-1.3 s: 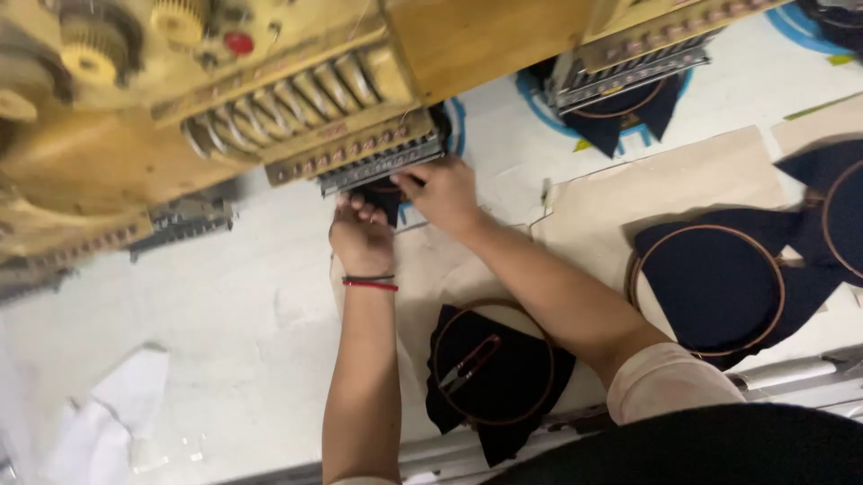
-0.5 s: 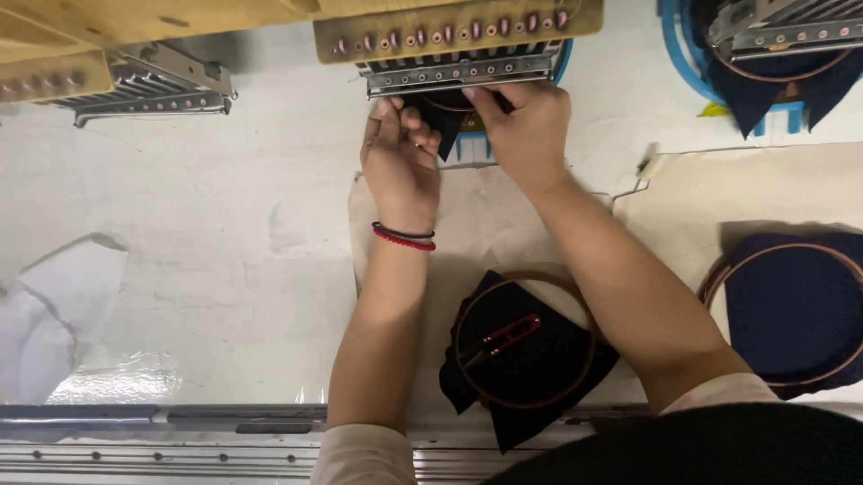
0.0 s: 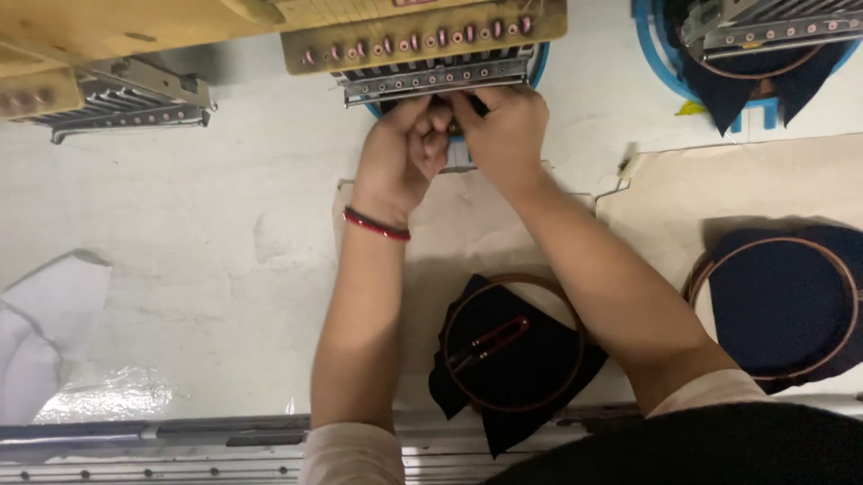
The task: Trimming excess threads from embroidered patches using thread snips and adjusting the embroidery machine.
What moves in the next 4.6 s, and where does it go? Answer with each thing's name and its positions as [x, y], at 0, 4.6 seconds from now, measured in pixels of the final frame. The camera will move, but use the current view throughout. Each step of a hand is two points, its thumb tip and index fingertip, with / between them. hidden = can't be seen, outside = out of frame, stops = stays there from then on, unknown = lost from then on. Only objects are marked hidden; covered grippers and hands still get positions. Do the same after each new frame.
red thread snips: [489, 345] [508, 336]
left hand: [427, 91]/[423, 122] outside
right hand: [457, 89]/[459, 99] [537, 386]/[531, 382]

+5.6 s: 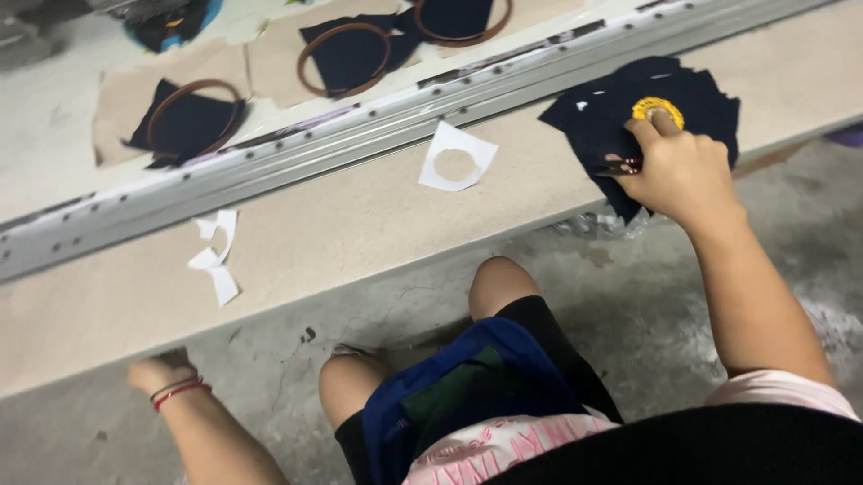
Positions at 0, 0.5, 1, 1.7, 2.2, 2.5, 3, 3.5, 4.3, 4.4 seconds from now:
red thread snips: [626, 166] [603, 163] [689, 29] [430, 33] [424, 97] [407, 125] [413, 123] [412, 115] [394, 136] [394, 146]
navy fabric piece with gold badge: [657, 121] [670, 122] outside [381, 120] [389, 165] [383, 151] [361, 156] [372, 156] [363, 174] [356, 195]
white backing square with round hole: [456, 158] [456, 158] [456, 158] [233, 206] [233, 259] stops
large white backing sheet: hidden hidden hidden [354, 107] [363, 121] [352, 108] [161, 164] [172, 242] stops
small white backing scrap: hidden hidden hidden hidden hidden hidden [329, 156] [343, 163] [316, 165] [247, 163]
left hand: [166, 328]/[169, 297] [166, 349]/[163, 333] [426, 240]/[418, 191] [244, 207]/[239, 187] [406, 132]/[373, 137] [355, 125]/[360, 125] [99, 202]/[100, 198] [361, 187]/[343, 152] [297, 165]/[306, 161] [227, 166]/[236, 155]
right hand: [618, 163]/[630, 124] [621, 162]/[630, 146] [671, 13]/[674, 7] [396, 58]/[405, 55] [397, 102]/[394, 99] [371, 128]/[390, 137] [383, 143]/[382, 147] [386, 153]/[384, 128] [370, 173]/[345, 126] [377, 181]/[340, 136]

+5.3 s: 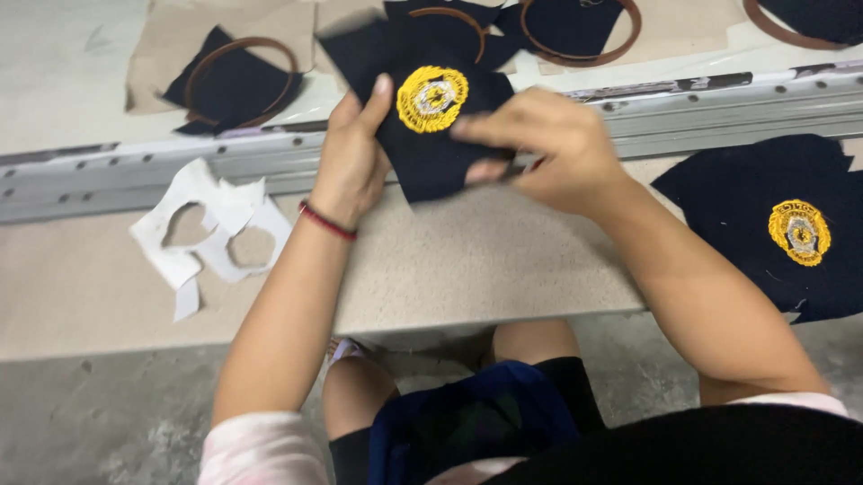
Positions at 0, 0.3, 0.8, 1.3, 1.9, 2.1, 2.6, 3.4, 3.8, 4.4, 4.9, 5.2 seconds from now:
red thread snips: [510, 167] [507, 152] [490, 117] [490, 125] [501, 122] [498, 129] [490, 126] [506, 123] [498, 124] [507, 117] [498, 126] [498, 126]
navy fabric piece with gold badge: [429, 110] [432, 126] [425, 132] [423, 134] [429, 134] [425, 133] [429, 135] [430, 133] [428, 123] [438, 128] stops
left hand: [389, 82]/[401, 69] [424, 122]/[430, 93] [423, 130]/[424, 107] [426, 128]/[424, 105] [424, 126]/[423, 104] [421, 125]/[421, 103] [426, 126]/[425, 108] [423, 125]/[424, 103] [428, 125]/[429, 96] [431, 130]/[439, 103] [429, 128]/[437, 102] [435, 132]/[443, 107]
right hand: [465, 173]/[461, 134] [473, 164]/[473, 91] [493, 121]/[476, 85] [485, 133]/[469, 96] [477, 125]/[494, 100] [477, 129]/[488, 112] [477, 127]/[490, 124] [484, 123]/[503, 110] [478, 125]/[494, 101] [488, 116]/[504, 107] [479, 126]/[499, 109] [481, 124]/[500, 109]

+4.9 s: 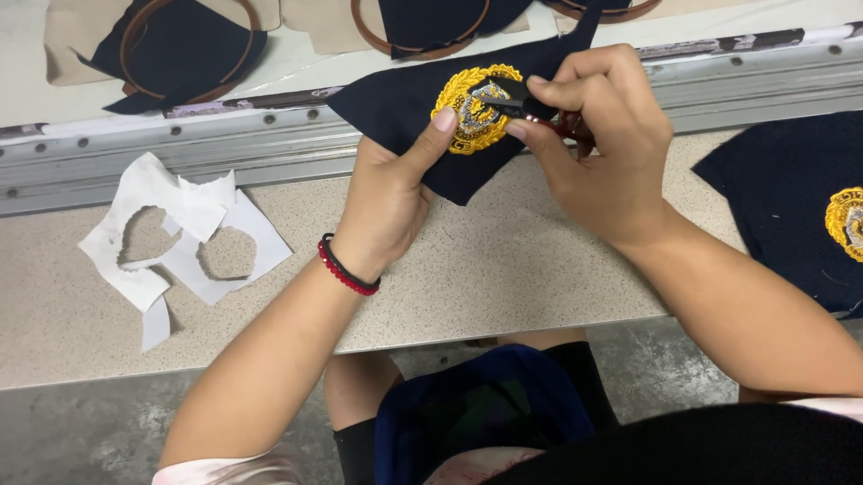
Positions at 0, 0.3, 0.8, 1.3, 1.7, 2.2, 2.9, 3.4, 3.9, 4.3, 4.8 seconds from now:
red thread snips: [537, 112] [538, 112] [537, 115] [537, 118] [533, 121] [528, 121] [543, 119] [534, 129] [530, 143] [527, 138] [538, 140]
navy fabric piece with gold badge: [458, 110] [462, 114] [463, 120] [465, 126] [462, 123] [463, 125] [468, 135] [466, 150] [471, 161] [474, 166] [479, 169]
left hand: [449, 117]/[455, 79] [457, 121]/[464, 86] [456, 120]/[463, 85] [465, 125]/[469, 87] [458, 121]/[464, 88] [463, 125]/[470, 91] [466, 126]/[472, 98] [454, 115]/[442, 153] [457, 115]/[457, 163] [462, 121]/[444, 172] [469, 128]/[444, 176]
right hand: [511, 112]/[540, 90] [514, 109]/[542, 91] [512, 116]/[538, 89] [509, 118]/[532, 94] [508, 121]/[530, 103] [509, 119]/[533, 109] [516, 120]/[538, 101] [510, 132]/[520, 113] [507, 146]/[520, 133] [509, 139]/[517, 125] [512, 142]/[525, 133]

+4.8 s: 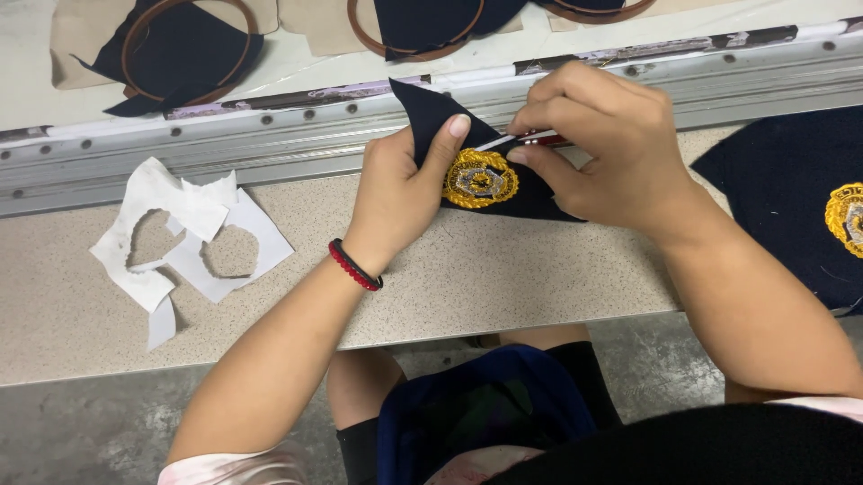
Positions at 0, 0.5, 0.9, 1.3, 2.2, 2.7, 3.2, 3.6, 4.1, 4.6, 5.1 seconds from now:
red thread snips: [529, 137] [517, 148] [526, 128] [540, 82] [535, 101] [540, 107] [544, 111] [540, 112] [536, 121] [510, 134] [549, 92]
navy fabric piece with gold badge: [472, 167] [465, 157] [460, 146] [462, 145] [460, 141] [462, 141] [461, 143] [458, 138] [460, 149] [470, 154] [460, 157]
left hand: [462, 126]/[438, 174] [446, 111]/[431, 163] [420, 94]/[443, 118] [441, 111]/[446, 97] [441, 108]/[440, 86] [441, 109]/[443, 89] [437, 107]/[439, 83] [440, 109]/[436, 89] [450, 119]/[448, 117] [443, 113]/[465, 113] [404, 90]/[416, 94]
right hand: [504, 140]/[516, 130] [503, 148]/[512, 135] [509, 123]/[525, 127] [533, 85]/[524, 66] [512, 100]/[516, 79] [509, 106]/[515, 83] [510, 107]/[519, 91] [507, 112]/[518, 77] [509, 118]/[510, 93] [507, 127]/[495, 117] [532, 95]/[530, 70]

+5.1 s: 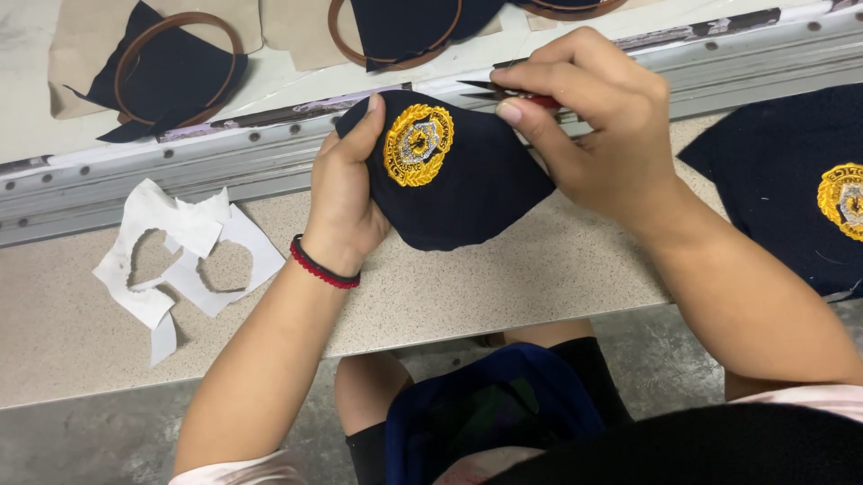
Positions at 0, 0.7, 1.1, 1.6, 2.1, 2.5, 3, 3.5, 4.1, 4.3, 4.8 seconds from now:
red thread snips: [519, 94] [515, 97] [497, 125] [493, 127] [493, 132] [493, 130] [492, 132] [491, 133] [483, 137] [486, 136] [491, 134]
navy fabric piece with gold badge: [442, 162] [442, 153] [432, 126] [432, 137] [430, 132] [434, 131] [436, 133] [438, 133] [439, 140] stops
left hand: [382, 100]/[396, 103] [386, 106]/[386, 94] [415, 153]/[395, 104] [421, 141]/[417, 100] [405, 141]/[413, 110] [413, 143]/[423, 114] [418, 146]/[427, 120] [420, 146]/[432, 120] [422, 145]/[437, 120] [420, 145]/[435, 121] [413, 133]/[433, 112]
right hand: [502, 98]/[499, 73] [497, 100]/[502, 68] [479, 128]/[485, 91] [476, 133]/[484, 96] [479, 137]/[483, 100] [476, 134]/[484, 101] [474, 134]/[481, 105] [475, 132]/[482, 105] [475, 135]/[473, 104] [473, 140]/[477, 105] [474, 139]/[481, 103]

